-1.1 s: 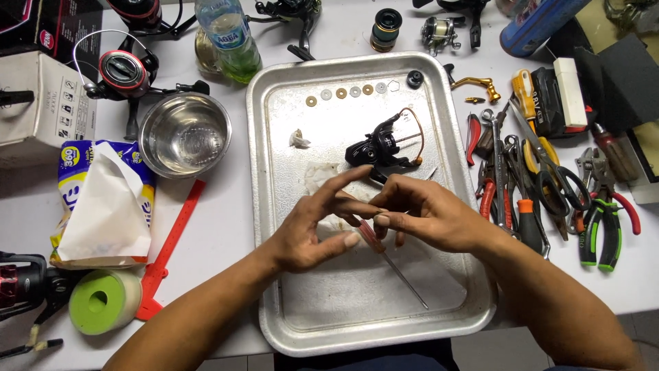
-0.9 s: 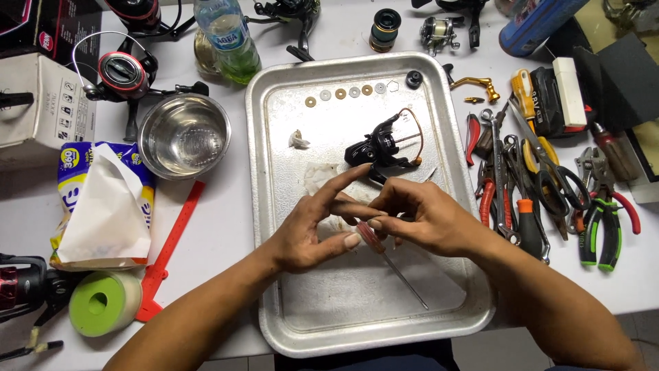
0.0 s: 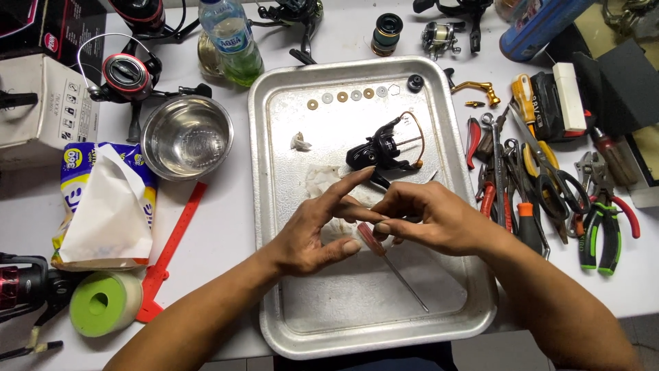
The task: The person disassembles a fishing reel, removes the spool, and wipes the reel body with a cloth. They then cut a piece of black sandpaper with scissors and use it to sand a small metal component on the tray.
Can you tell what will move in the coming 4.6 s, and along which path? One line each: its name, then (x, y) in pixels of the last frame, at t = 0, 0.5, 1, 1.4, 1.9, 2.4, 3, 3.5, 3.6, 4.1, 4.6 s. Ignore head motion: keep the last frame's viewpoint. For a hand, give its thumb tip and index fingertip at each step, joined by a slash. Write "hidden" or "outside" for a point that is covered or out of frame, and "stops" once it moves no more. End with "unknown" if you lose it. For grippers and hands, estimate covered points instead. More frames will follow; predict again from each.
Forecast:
left hand: (357, 251)/(370, 168) (375, 279)/(382, 187) (379, 287)/(383, 187) (379, 290)/(381, 183) (377, 285)/(377, 177) (375, 285)/(373, 173) (373, 278)/(367, 165) (345, 256)/(355, 152) (336, 244)/(351, 149) (332, 252)/(352, 153) (324, 247)/(339, 147)
right hand: (379, 228)/(377, 223) (372, 238)/(374, 229) (377, 236)/(375, 229) (373, 233)/(375, 225) (375, 227)/(376, 220) (377, 227)/(378, 218) (381, 219)/(377, 215) (379, 214)/(378, 206) (380, 209)/(376, 203) (383, 210)/(375, 197) (390, 203)/(376, 187)

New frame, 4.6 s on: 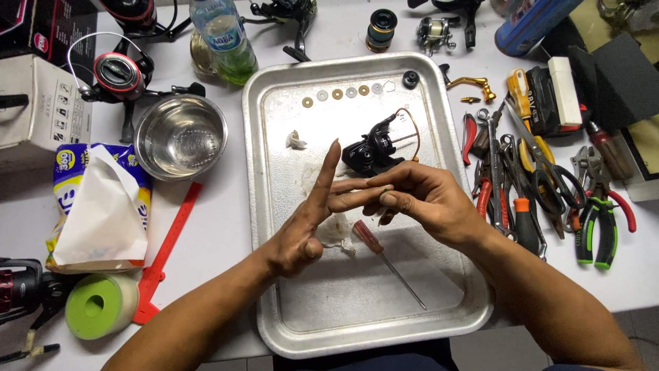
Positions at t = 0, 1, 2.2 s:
left hand: (318, 247)/(332, 145) (349, 270)/(351, 167) (363, 285)/(360, 177)
right hand: (384, 200)/(371, 185) (381, 224)/(374, 215) (375, 231)/(381, 219)

